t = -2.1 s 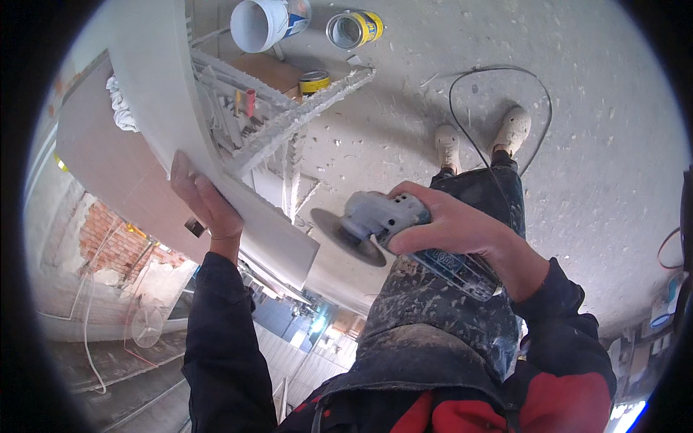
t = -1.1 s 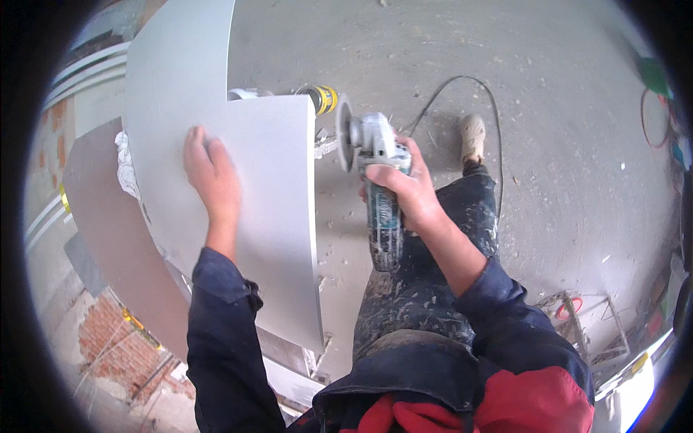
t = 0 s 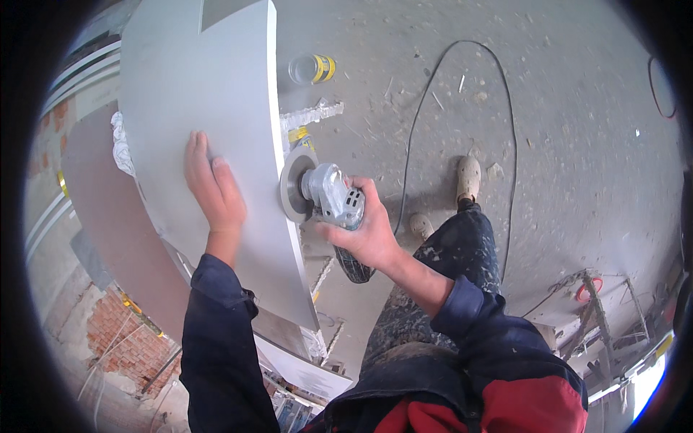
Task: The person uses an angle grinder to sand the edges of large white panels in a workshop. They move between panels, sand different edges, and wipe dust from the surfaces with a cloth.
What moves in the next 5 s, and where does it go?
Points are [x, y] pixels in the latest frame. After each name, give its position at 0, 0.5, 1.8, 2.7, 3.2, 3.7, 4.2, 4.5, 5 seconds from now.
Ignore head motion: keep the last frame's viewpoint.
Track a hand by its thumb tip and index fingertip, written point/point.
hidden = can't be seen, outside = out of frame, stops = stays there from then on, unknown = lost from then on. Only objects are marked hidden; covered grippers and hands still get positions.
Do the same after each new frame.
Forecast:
teal and silver corded angle grinder: [344, 214] [364, 226] [346, 262] [342, 271] [347, 319] [355, 316] [360, 309] [376, 247] [345, 102]
left hand: [217, 161]/[202, 135] [219, 149]/[204, 125] [218, 132]/[204, 107] [271, 276]/[256, 254] [269, 270]/[256, 249] [268, 265]/[254, 245] [270, 267]/[254, 246] [274, 272]/[258, 250] [277, 277]/[261, 256]
right hand: [319, 229]/[346, 185] [344, 223]/[366, 188] [326, 275]/[347, 232] [324, 280]/[344, 242] [334, 329]/[349, 302] [340, 322]/[356, 296] [351, 302]/[361, 283] [390, 210]/[362, 217] [358, 34]/[322, 59]

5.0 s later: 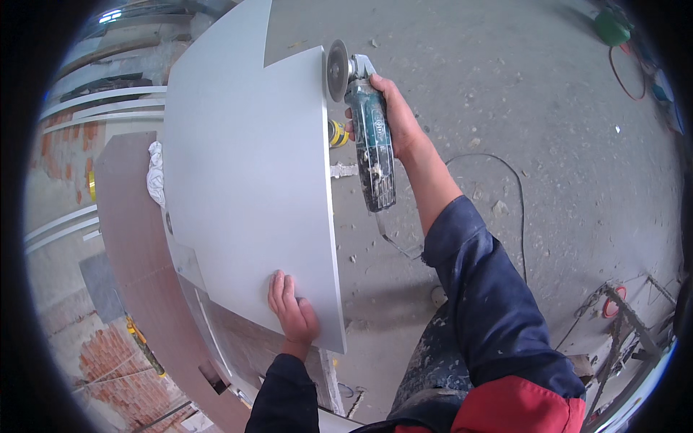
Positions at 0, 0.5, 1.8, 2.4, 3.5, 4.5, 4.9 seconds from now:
teal and silver corded angle grinder: [368, 128] [372, 170] [381, 362] [377, 363] [368, 339] [366, 196] [365, 126]
left hand: [303, 301]/[289, 278] [301, 301]/[287, 277] [300, 285]/[288, 262] [296, 281]/[285, 258] [294, 285]/[284, 261] [301, 299]/[288, 276] [302, 302]/[289, 279]
right hand: [375, 76]/[351, 98] [374, 119]/[356, 137] [379, 345]/[373, 330] [373, 341]/[371, 333] [356, 337]/[370, 314] [351, 174]/[371, 157] [349, 92]/[368, 86]

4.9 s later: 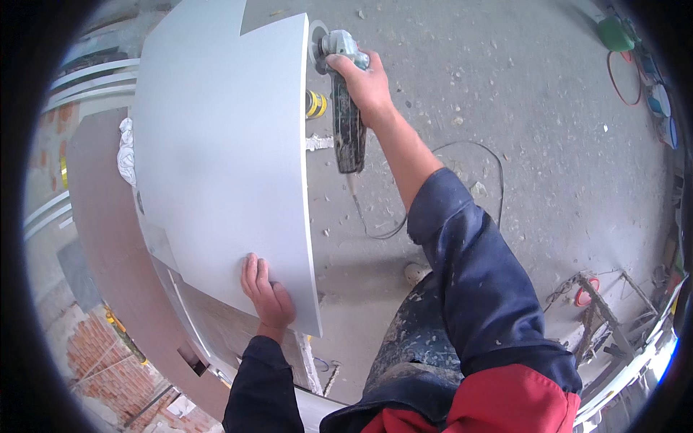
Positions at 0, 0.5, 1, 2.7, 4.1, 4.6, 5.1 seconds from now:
teal and silver corded angle grinder: [345, 100] [347, 100] [351, 204] [500, 330] [239, 399] [259, 365] [265, 352]
left hand: [276, 284]/[262, 261] [278, 284]/[264, 261] [275, 280]/[261, 255] [327, 277]/[309, 273] [299, 375]/[289, 348] [305, 351]/[289, 355] [300, 344]/[294, 356]
right hand: [332, 64]/[352, 58] [334, 61]/[349, 56] [334, 177]/[354, 151] [537, 244]/[524, 238] [264, 343]/[259, 308] [418, 178]/[417, 163] [441, 21]/[436, 25]

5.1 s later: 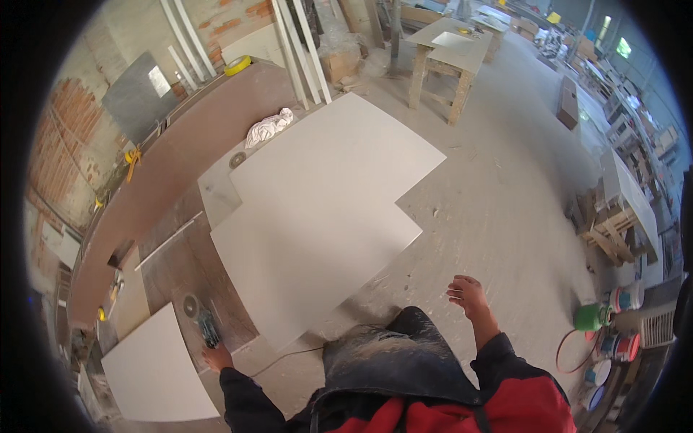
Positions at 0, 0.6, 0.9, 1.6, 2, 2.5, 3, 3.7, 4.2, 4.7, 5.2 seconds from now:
large white panel with notched corners: [319, 206] [319, 199] [310, 197] [328, 215] [358, 238] [386, 251] [395, 237] [413, 229] [397, 221] [388, 213] [374, 205]
left hand: [220, 344]/[205, 345] [255, 330]/[254, 335] [248, 323]/[261, 322] [282, 352]/[293, 362] [340, 392]/[350, 398] [401, 402]/[411, 401] [461, 371]/[462, 366] [521, 236]/[525, 229] [417, 326]/[411, 346] [440, 302]/[441, 301] [457, 270]/[455, 269]
right hand: [452, 280]/[451, 277] [398, 240]/[405, 235] [400, 236]/[402, 238] [425, 237]/[428, 239] [458, 245]/[459, 246] [479, 235]/[479, 237] [462, 197]/[461, 199] [508, 211]/[505, 217] [474, 156]/[477, 162] [436, 127]/[441, 131] [388, 115]/[394, 115]

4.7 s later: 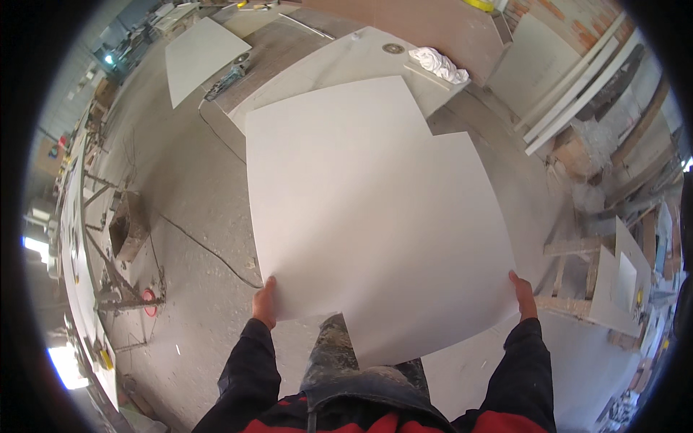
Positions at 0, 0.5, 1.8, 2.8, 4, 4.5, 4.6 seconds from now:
teal and silver corded angle grinder: [226, 81] [226, 81] [226, 81] [226, 81] [217, 85] [248, 209] [304, 238]
large white panel with notched corners: [368, 211] [371, 198] [352, 150] stops
left hand: [270, 277]/[280, 283] [304, 296]/[313, 298] [294, 246]/[280, 241] [243, 232]/[234, 221] [217, 103]/[213, 105] [246, 236]/[250, 231] [296, 265]/[301, 252]
right hand: [510, 272]/[508, 281] [514, 206]/[519, 217] [483, 173]/[500, 179] [408, 267]/[432, 251] [384, 291]/[402, 295] [337, 227]/[363, 201] [332, 236]/[365, 203]

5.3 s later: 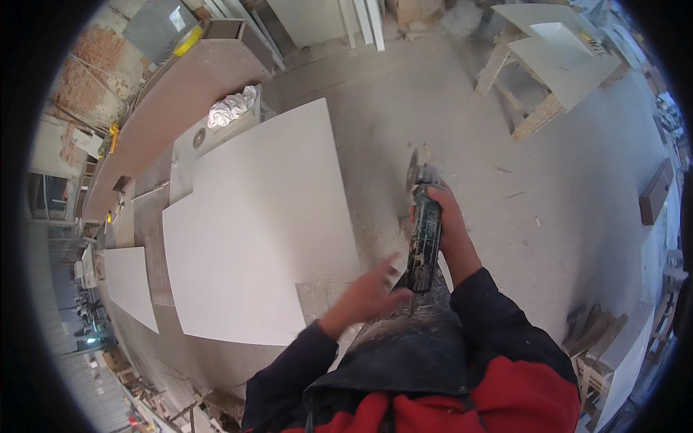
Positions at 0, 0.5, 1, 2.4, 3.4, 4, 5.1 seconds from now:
teal and silver corded angle grinder: [426, 225] [359, 143] [353, 144] [372, 211] [389, 258] [397, 303] [344, 317]
left hand: [395, 291]/[379, 250] [257, 254]/[227, 244] [256, 259]/[226, 247] [252, 242]/[224, 237] [256, 233]/[226, 230] [258, 223]/[227, 222] [255, 231]/[234, 221]
right hand: [428, 190]/[426, 176] [349, 126]/[352, 124] [341, 128]/[344, 123] [356, 198]/[360, 183] [375, 259]/[378, 235] [386, 301]/[389, 275] [334, 304]/[336, 286]

